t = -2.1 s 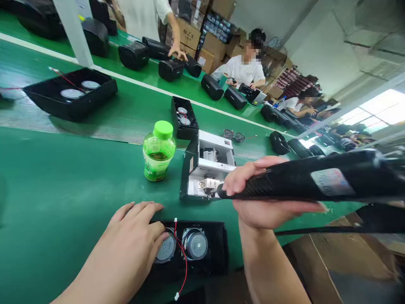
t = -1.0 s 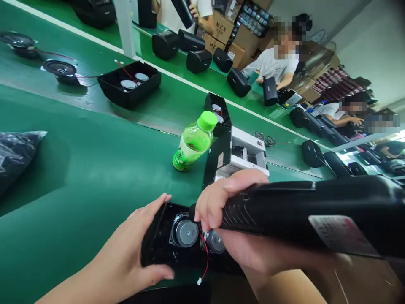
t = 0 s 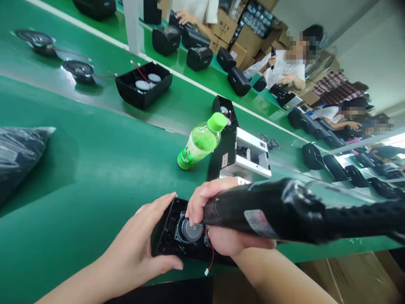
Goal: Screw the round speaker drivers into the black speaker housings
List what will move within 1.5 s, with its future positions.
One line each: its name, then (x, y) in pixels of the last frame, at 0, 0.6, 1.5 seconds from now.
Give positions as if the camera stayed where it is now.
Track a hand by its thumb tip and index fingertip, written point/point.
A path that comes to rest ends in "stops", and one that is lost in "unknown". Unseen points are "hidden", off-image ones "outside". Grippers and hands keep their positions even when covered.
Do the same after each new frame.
black electric screwdriver: (342, 216) outside outside
left hand: (181, 263)/(173, 196) (168, 246)/(169, 198) (178, 255)/(175, 196)

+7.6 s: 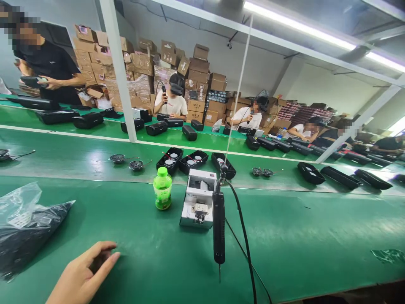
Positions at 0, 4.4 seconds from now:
left hand: (117, 255)/(116, 251) (97, 275)/(130, 244)

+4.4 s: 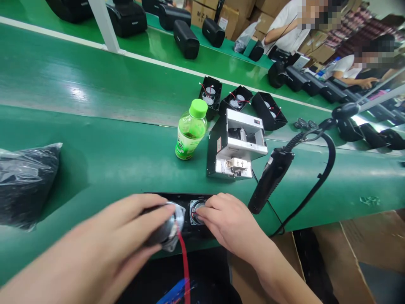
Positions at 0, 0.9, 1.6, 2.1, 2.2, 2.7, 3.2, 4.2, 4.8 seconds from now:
black electric screwdriver: (271, 180) (271, 180) (271, 180) (271, 180) (271, 180) (270, 179) outside (384, 206) (315, 199)
black speaker housing: (187, 218) (187, 218) (187, 218) (187, 218) (187, 218) hidden hidden (191, 217) (194, 212)
round silver speaker driver: (168, 226) (173, 213) (174, 214) (173, 214) (172, 214) hidden hidden hidden hidden
round silver speaker driver: (199, 212) (199, 213) (199, 212) (199, 212) (198, 212) (205, 213) (205, 213) (215, 212) (216, 213)
left hand: (135, 235)/(166, 206) (166, 218)/(181, 209) stops
right hand: (200, 213)/(198, 218) (201, 221)/(197, 218) (201, 225)/(195, 216) (200, 225)/(196, 214) (200, 225)/(195, 213) (260, 181)/(269, 169) outside/(349, 148) outside/(361, 171) (299, 197)/(297, 189)

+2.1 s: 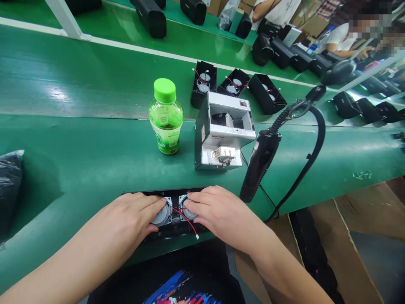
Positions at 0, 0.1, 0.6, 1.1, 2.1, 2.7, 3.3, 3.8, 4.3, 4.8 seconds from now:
black electric screwdriver: (259, 165) (259, 165) (259, 165) outside (380, 185) (303, 183) (282, 171) (303, 196) (326, 190) (357, 183)
black speaker housing: (174, 216) (174, 216) hidden hidden (179, 213) (182, 208) (182, 211) stops
round silver speaker driver: (189, 207) (188, 207) (193, 208) (193, 208) (205, 205) stops
right hand: (191, 220)/(186, 209) (190, 220)/(185, 209) (248, 169)/(258, 154) unknown

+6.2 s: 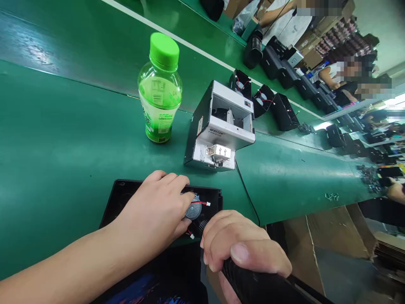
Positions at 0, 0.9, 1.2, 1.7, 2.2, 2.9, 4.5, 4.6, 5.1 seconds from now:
black electric screwdriver: (259, 285) (298, 264) (312, 256) (296, 279) outside (303, 300) hidden hidden (384, 122)
left hand: (180, 214)/(186, 204) (181, 213)/(186, 203) (180, 214)/(186, 203) (181, 212)/(187, 200) (183, 211)/(189, 198) (181, 213)/(189, 200) (185, 207)/(192, 214) (191, 223)/(193, 220) (176, 231)/(181, 227)

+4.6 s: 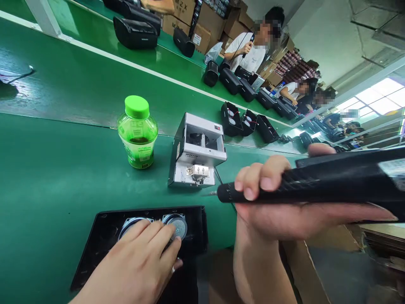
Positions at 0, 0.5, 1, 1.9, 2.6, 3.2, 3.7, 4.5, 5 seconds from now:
black electric screwdriver: (316, 182) (271, 158) (217, 207) (219, 222) (271, 165) (197, 286) (190, 296) (262, 302) (268, 169)
black speaker housing: (142, 241) (149, 241) (151, 240) (151, 236) (157, 238) stops
left hand: (175, 247)/(180, 243) (163, 259)/(169, 254) (170, 263)/(169, 256) (142, 252)/(161, 241) (131, 237)/(141, 221) (136, 234)/(144, 221) (138, 235)/(145, 224) (121, 243)/(142, 227) (119, 242)/(139, 224)

